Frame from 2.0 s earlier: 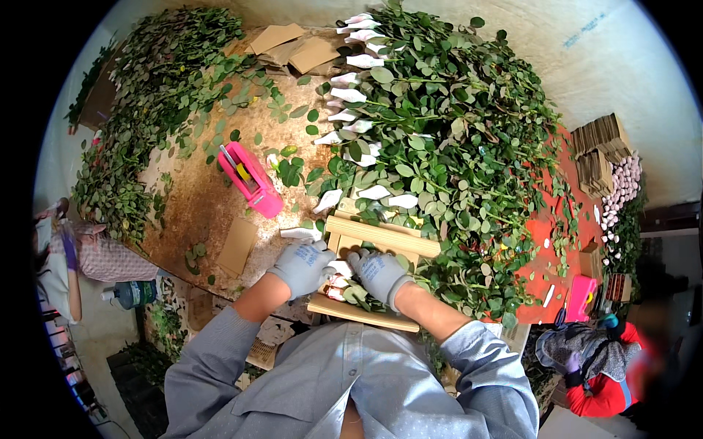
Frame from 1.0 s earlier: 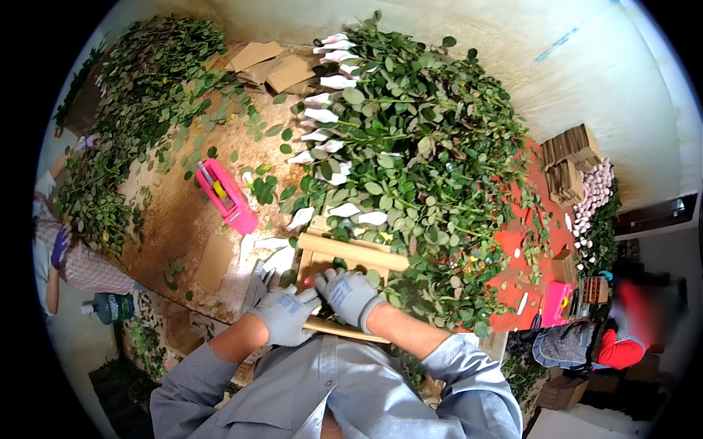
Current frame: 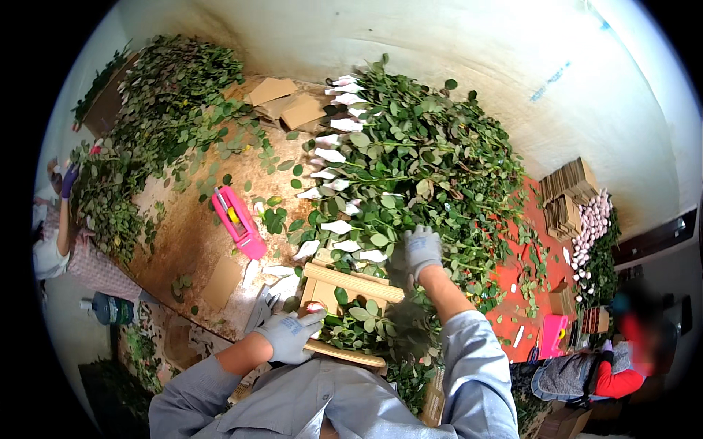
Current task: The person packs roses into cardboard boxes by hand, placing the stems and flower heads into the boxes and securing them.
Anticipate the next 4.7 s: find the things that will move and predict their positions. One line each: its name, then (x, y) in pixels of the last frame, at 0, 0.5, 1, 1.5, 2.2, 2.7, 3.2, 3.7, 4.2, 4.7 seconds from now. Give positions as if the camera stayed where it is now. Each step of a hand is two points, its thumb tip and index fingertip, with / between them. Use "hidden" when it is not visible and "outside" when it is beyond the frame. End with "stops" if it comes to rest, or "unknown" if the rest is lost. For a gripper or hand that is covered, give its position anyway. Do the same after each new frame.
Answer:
leafy long-stem rose: (395, 237) (406, 221) (405, 189) (394, 224) (362, 314) (354, 312) (354, 310) (353, 312) (350, 319) (354, 313)
white bud sleeve: (337, 227) (338, 212) (330, 163) (305, 217) (320, 297) (312, 296) (314, 296) (282, 283) stops
left hand: (309, 353)/(319, 325) (313, 352)/(320, 324) (315, 351)/(321, 326) (314, 352)/(322, 324) (311, 354)/(319, 325) (313, 345)/(325, 316) (298, 295)/(296, 293) (312, 335)/(328, 320) (302, 333)/(316, 320) (299, 333)/(319, 317)
right hand: (410, 249)/(411, 237) (432, 234)/(430, 221) (427, 214)/(431, 195) (435, 242)/(432, 229) (376, 324)/(374, 313) (338, 305)/(333, 293) (337, 301)/(334, 291) (333, 306)/(329, 291) (328, 313)/(323, 299) (408, 237)/(409, 228)

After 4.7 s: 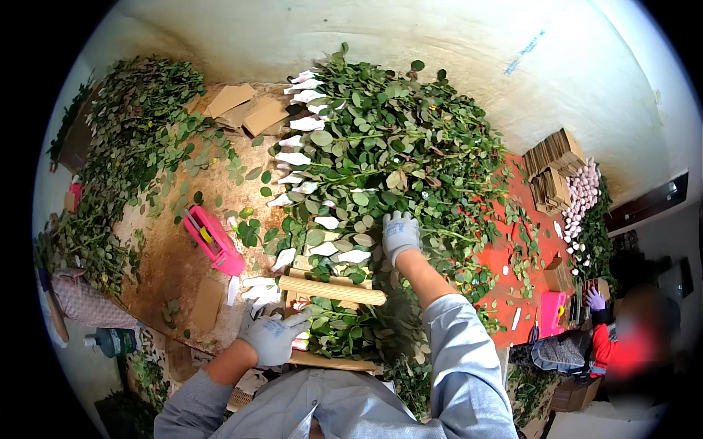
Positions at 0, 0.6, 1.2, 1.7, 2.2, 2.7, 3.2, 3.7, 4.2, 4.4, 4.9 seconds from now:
leafy long-stem rose: (382, 230) (387, 235) (358, 312) (345, 310) stops
white bud sleeve: (327, 222) (295, 227) (307, 297) (302, 288) (302, 291) (300, 292) (275, 301) hidden hidden hidden hidden
left hand: (288, 345)/(305, 326) (295, 345)/(309, 322) (293, 342)/(311, 323) (296, 341)/(309, 321) (295, 295)/(287, 290) (289, 288)/(290, 290) (282, 308)/(277, 296) (257, 302)/(248, 286) (265, 291)/(255, 276) (263, 296)/(253, 287) (265, 306)/(256, 292)
right hand: (388, 232)/(389, 222) (419, 262)/(414, 237) (380, 323)/(377, 305) (323, 304)/(321, 291) (324, 303)/(319, 287) (325, 303)/(320, 284) (324, 302)/(317, 286) (325, 318)/(319, 300) (332, 321)/(334, 307) (337, 321)/(342, 308) (339, 327)/(339, 313)

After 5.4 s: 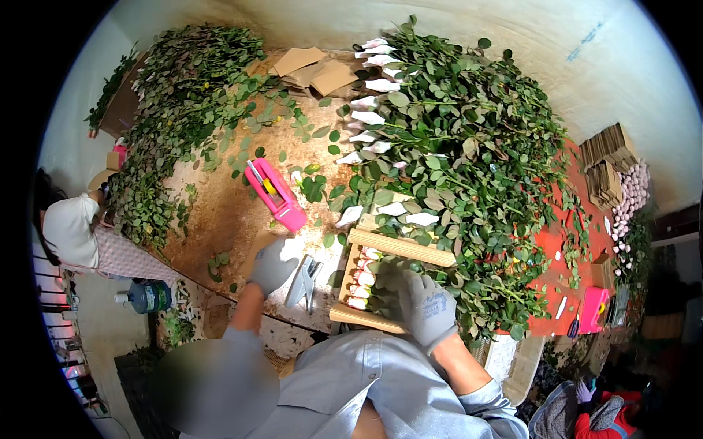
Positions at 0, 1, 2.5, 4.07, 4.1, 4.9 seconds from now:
large corrugated cardboard wrapper: (402, 248) (400, 245) (391, 269) (389, 267) (392, 266) (393, 272)
small cardboard divider: (258, 250) (258, 250) (258, 250) (317, 265) (336, 266) (371, 278)
left hand: (298, 260)/(291, 245) (281, 302)/(275, 279) (359, 320)/(355, 308) (320, 277)/(308, 247) (330, 279)/(322, 252) (361, 330)/(362, 308)
right hand: (407, 291)/(409, 275) (424, 232)/(439, 243) (366, 295)/(371, 280) (363, 299)/(372, 279) (365, 298)/(372, 278) (375, 277)/(382, 274)

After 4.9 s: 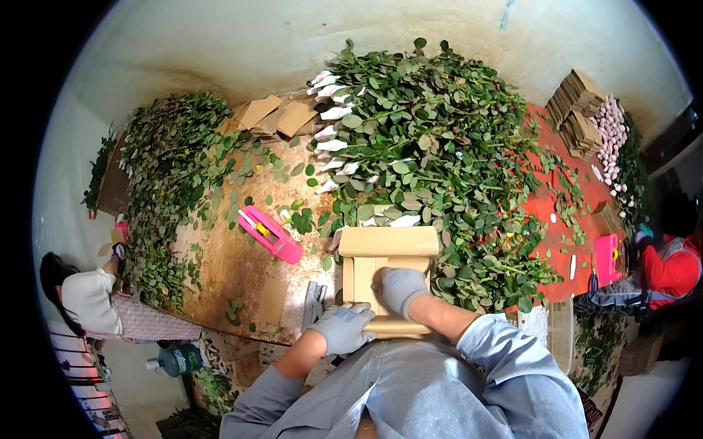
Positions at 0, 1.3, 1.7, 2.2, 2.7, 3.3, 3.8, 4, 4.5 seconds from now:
leafy long-stem rose: hidden hidden hidden hidden hidden (441, 175) (436, 171) (439, 175) (420, 296)
white bud sleeve: hidden hidden hidden hidden hidden hidden (372, 181) (370, 188) (366, 297)
left hand: (373, 336)/(370, 316) (395, 306)/(395, 302) (375, 327)/(373, 323) (369, 332)/(369, 321) (363, 329)/(367, 319) (364, 335)/(365, 327) (364, 336)/(366, 324) (362, 332)/(366, 324) (366, 330)/(368, 322)
right hand: (375, 285)/(382, 281) (395, 269)/(384, 253) (374, 293)/(367, 265) (371, 295)/(362, 272) (365, 293)/(359, 270) (448, 185)/(447, 171) (444, 171)/(443, 167) (462, 188)/(458, 174) (453, 299)/(449, 290)

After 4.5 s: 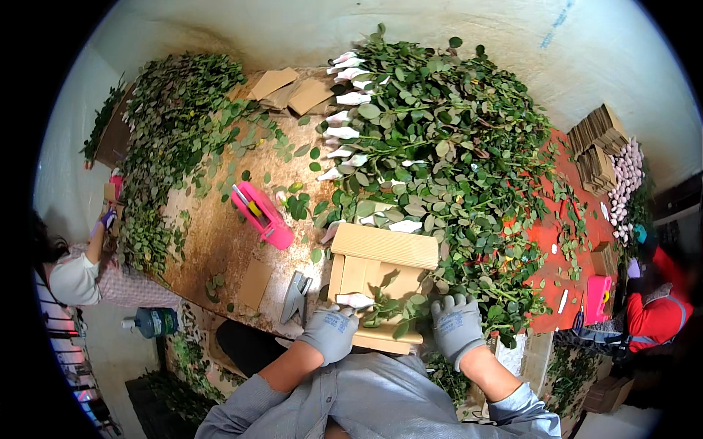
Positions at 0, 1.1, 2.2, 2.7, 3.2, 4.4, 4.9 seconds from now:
leafy long-stem rose: (409, 308) (395, 324) (410, 324) (410, 324) hidden hidden hidden
leafy long-stem rose: hidden hidden (435, 216) (486, 181) (400, 300) (389, 312) (386, 315)
white bud sleeve: (354, 300) (344, 322) (274, 260) stops
white bud sleeve: hidden hidden hidden (430, 169) (347, 290) (332, 297) (314, 295)
left hand: (348, 333)/(351, 324) (320, 317)/(313, 312) (343, 330)/(356, 321) (348, 329)/(361, 319) (349, 330)/(360, 321) (309, 304)/(309, 294) (348, 341)/(356, 320)
right hand: (441, 318)/(440, 308) (367, 317)/(364, 310) (449, 217)/(447, 206) (491, 182)/(491, 173) (411, 303)/(411, 295) (370, 321)/(365, 297) (363, 308)/(359, 299)

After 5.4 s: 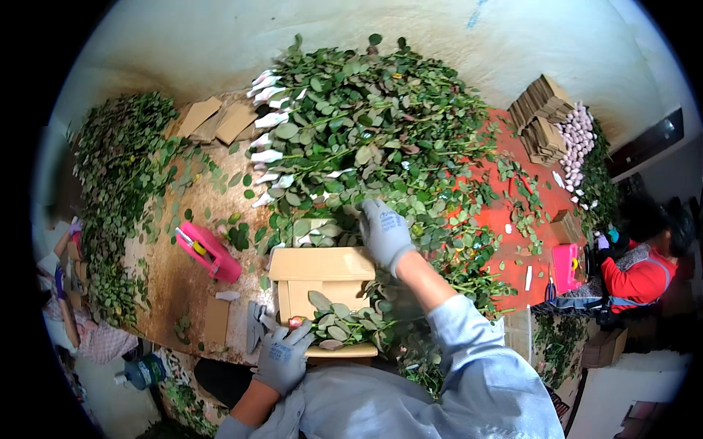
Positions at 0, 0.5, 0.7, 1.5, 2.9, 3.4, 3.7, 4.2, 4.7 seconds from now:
leafy long-stem rose: (376, 233) (384, 214) (358, 222) (344, 308) (345, 312) (346, 309) (346, 309) (346, 309) hidden
leafy long-stem rose: (326, 159) (326, 159) (326, 159) (326, 159) (326, 159) (326, 159) (333, 156) (326, 159) (367, 290)
white bud sleeve: hidden (320, 198) (271, 225) (294, 311) (247, 292) stops
white bud sleeve: (267, 156) (267, 156) (267, 156) (267, 156) (267, 156) (267, 156) (267, 156) (235, 191) (304, 301)
left hand: (302, 354)/(310, 339) (302, 353)/(312, 337) (305, 352)/(311, 338) (309, 352)/(314, 337) (299, 363)/(293, 330) (307, 354)/(311, 324) (305, 354)/(310, 327) (303, 350)/(309, 323) (310, 350)/(312, 318)
right hand: (363, 219)/(363, 210) (396, 224)/(393, 215) (392, 251)/(383, 234) (332, 334)/(320, 305) (336, 340)/(315, 303) (304, 253)/(292, 238) (331, 163)/(329, 157) (328, 159)/(319, 145) (391, 292)/(385, 282)

